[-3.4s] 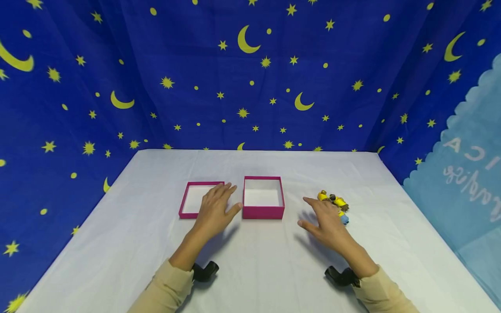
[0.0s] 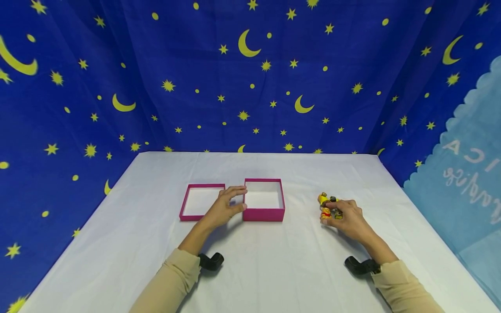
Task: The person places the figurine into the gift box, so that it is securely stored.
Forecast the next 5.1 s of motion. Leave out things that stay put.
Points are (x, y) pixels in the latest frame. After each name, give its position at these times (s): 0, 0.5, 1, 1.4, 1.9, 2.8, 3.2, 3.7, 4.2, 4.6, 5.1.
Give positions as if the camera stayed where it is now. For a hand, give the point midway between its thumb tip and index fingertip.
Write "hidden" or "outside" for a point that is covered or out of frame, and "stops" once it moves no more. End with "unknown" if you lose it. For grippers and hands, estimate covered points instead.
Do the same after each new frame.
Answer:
orange bear figurine in red shirt: (326, 214) (325, 215) (320, 218) (321, 219) (316, 213) (295, 203) (284, 200) (270, 195) (262, 194) (258, 194) (255, 198)
right hand: (323, 214) (322, 216) (317, 220) (317, 219) (312, 215) (292, 205) (280, 200) (266, 195) (258, 194) (254, 195) (250, 198)

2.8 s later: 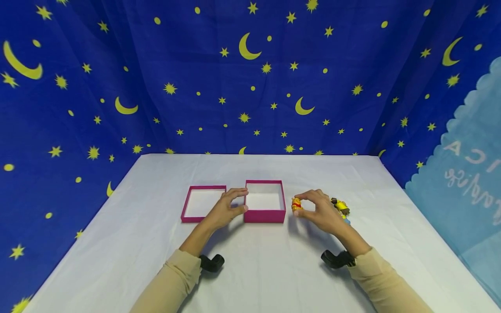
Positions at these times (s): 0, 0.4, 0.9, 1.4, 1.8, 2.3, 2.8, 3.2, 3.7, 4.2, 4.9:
orange bear figurine in red shirt: (296, 204) (285, 201) (270, 196) (262, 196) (258, 196) (255, 199) (254, 202) (254, 204) stops
right hand: (292, 206) (281, 201) (267, 197) (259, 195) (254, 196) (251, 200) (251, 203) (251, 205) (249, 207) (250, 205) (255, 197)

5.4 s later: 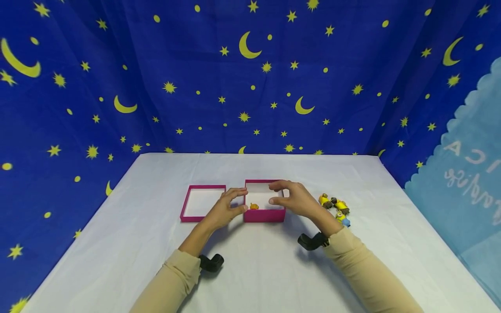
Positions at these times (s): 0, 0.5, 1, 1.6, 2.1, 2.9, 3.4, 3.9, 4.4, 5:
yellow minion figurine in blue: (344, 221) (344, 221) (344, 221) (344, 221) (344, 221) (343, 221) (342, 221) (340, 217) (327, 210) (309, 202)
right hand: (267, 194) (286, 197) (303, 200) (323, 205) (334, 213) (341, 219) (340, 220) (337, 216) (325, 211) (306, 202)

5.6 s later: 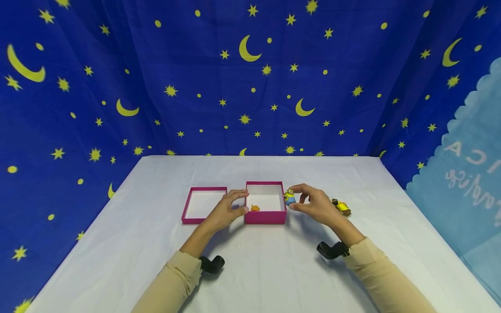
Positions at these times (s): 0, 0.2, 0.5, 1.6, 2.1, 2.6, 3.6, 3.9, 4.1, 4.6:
yellow minion figurine in blue: (290, 197) (284, 196) (278, 195) (268, 203) (268, 208) stops
right hand: (288, 198) (282, 196) (275, 196) (266, 204) (268, 208) (267, 209) (266, 202) (272, 198) (276, 197) (295, 192)

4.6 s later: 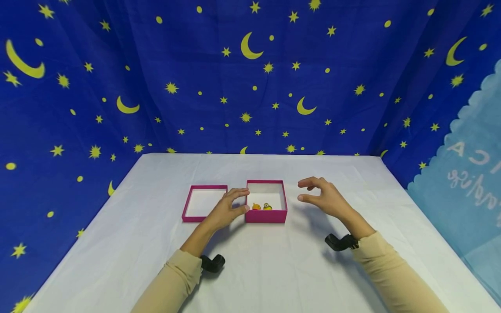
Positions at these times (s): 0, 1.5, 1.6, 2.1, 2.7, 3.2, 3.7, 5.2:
yellow minion figurine in brown: hidden (326, 202) (326, 202) (327, 202) (326, 200) (325, 199) (323, 196) (283, 188)
right hand: (296, 191) (326, 196) (326, 197) (327, 199) (323, 199) (321, 199) (320, 196) (279, 188)

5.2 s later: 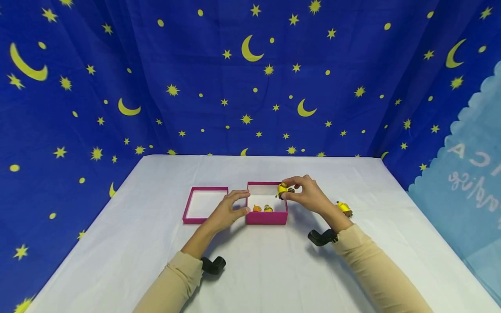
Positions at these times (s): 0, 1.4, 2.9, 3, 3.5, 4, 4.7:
yellow minion figurine in brown: (283, 190) (258, 190) (253, 198) stops
right hand: (279, 190) (256, 191) (254, 197) (254, 198) (253, 195) (256, 193) (277, 191)

